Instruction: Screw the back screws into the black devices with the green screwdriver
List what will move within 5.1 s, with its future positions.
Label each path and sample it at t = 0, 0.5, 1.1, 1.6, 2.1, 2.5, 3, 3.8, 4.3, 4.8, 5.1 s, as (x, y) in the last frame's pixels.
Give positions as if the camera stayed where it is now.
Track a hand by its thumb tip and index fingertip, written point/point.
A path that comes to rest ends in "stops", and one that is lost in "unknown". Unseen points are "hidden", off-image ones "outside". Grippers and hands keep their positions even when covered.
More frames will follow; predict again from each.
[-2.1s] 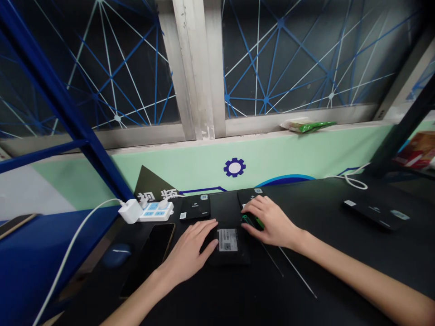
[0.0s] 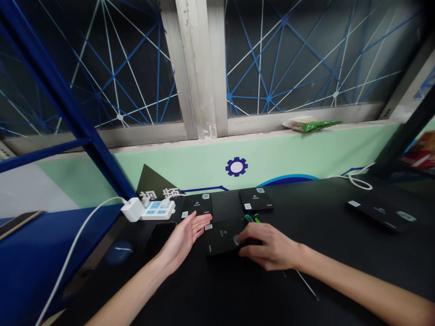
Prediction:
left hand: (197, 212)/(212, 215) (201, 221)/(212, 218) (212, 231)/(212, 226) (220, 254)/(225, 227) (222, 265)/(222, 226) (224, 261)/(221, 226) (223, 258)/(222, 226) (221, 246)/(218, 226) (220, 255)/(216, 232) stops
right hand: (248, 253)/(240, 256) (250, 262)/(240, 268) (246, 244)/(237, 243) (249, 226)/(243, 221) (253, 225)/(247, 222) (251, 227)/(244, 224) (249, 226)/(245, 227) (250, 224)/(245, 227) (250, 224)/(245, 226) (247, 226)/(246, 227) (247, 228)/(246, 230)

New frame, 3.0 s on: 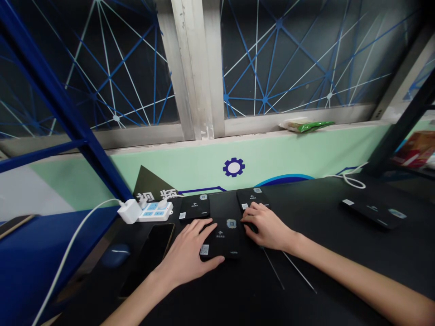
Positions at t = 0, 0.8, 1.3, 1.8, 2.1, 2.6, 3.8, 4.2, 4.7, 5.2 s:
black set-top box: (220, 238) (222, 236) (221, 236) (222, 236) (221, 236) (223, 234) (226, 228) (227, 220) (226, 217) (222, 207)
left hand: (221, 258)/(219, 227) (218, 246)/(215, 227) (218, 255)/(213, 233) (217, 258)/(213, 232) (217, 257)/(214, 232) (216, 252)/(219, 227) (213, 236)/(211, 219) (212, 235)/(207, 214) (208, 236)/(208, 215) (207, 238)/(206, 216)
right hand: (246, 226)/(242, 226) (248, 224)/(243, 227) (248, 224)/(242, 225) (244, 225)/(243, 226) (245, 228)/(243, 230) (252, 247)/(257, 251) (239, 248)/(232, 232) (240, 234)/(232, 224) (230, 251)/(227, 233) (223, 238)/(222, 218)

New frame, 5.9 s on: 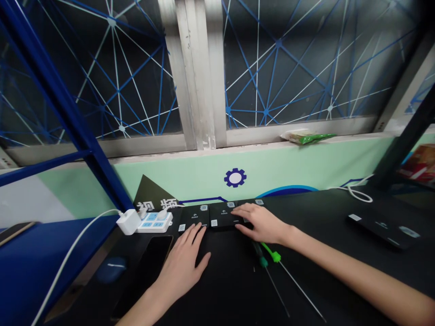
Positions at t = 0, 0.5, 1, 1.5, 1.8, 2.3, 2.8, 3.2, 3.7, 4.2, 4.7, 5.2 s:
black set-top box: (252, 208) (253, 211) (253, 210) (238, 249) (231, 264) (232, 258) (231, 257) (230, 258) (230, 249) (226, 246) (227, 262) (227, 260)
right hand: (238, 227)/(231, 215) (250, 226)/(241, 204) (250, 226)/(241, 204) (233, 278)/(218, 236) (224, 299)/(209, 250) (230, 286)/(215, 239) (241, 281)/(228, 234) (240, 278)/(231, 236) (236, 247)/(231, 226) (241, 262)/(231, 259) (248, 301)/(239, 296) (257, 235)/(253, 231)

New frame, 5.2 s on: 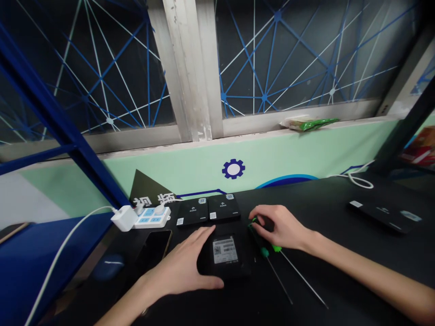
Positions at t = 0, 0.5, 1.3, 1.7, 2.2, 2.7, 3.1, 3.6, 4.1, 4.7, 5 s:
bright green and black screwdriver: (277, 248) (278, 249) (276, 237) (274, 224) (272, 224) (272, 210) (267, 210) (262, 208) (259, 212) (261, 212) (263, 212)
left hand: (220, 285)/(218, 227) (216, 279)/(214, 220) (218, 273)/(216, 220) (219, 276)/(218, 225) (221, 279)/(219, 230) (222, 273)/(217, 228) (223, 271)/(217, 227) (222, 292)/(220, 236) (224, 297)/(221, 237) (224, 296)/(221, 237) (223, 282)/(221, 238)
right hand: (257, 227)/(253, 223) (269, 237)/(255, 220) (266, 223)/(256, 208) (270, 207)/(266, 195) (272, 208)/(273, 195) (276, 199)/(281, 193) (274, 199)/(279, 194) (272, 203)/(279, 193) (270, 206)/(274, 195) (271, 205)/(273, 195) (272, 203)/(274, 193)

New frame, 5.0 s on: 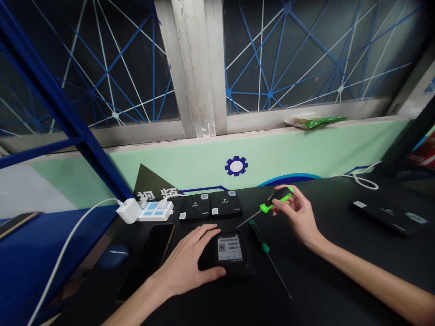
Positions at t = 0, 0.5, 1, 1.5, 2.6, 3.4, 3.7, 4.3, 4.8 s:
bright green and black screwdriver: (264, 208) (268, 209) (255, 210) (241, 210) (243, 209) (242, 212) (243, 210) (244, 207) (244, 211)
right hand: (274, 200)/(276, 190) (277, 201)/(279, 188) (260, 203)/(257, 182) (241, 207)/(236, 193) (238, 221)/(239, 221) (238, 223)/(238, 225) (236, 223)/(241, 223) (239, 219)/(235, 223) (237, 224)/(243, 225)

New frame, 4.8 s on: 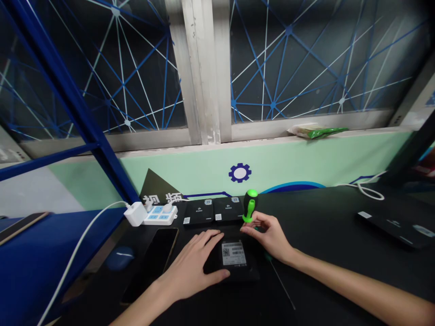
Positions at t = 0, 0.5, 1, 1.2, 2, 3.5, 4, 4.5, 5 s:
bright green and black screwdriver: (248, 216) (246, 214) (244, 215) (246, 214) (244, 217) (253, 211) (272, 228) (273, 223) (264, 221)
right hand: (241, 230)/(248, 230) (243, 226)/(241, 229) (242, 229)/(243, 229) (243, 228)/(241, 229) (242, 230)/(242, 231) (250, 222)/(246, 223) (257, 222)/(250, 228) (259, 213)/(258, 226) (256, 215)/(253, 224)

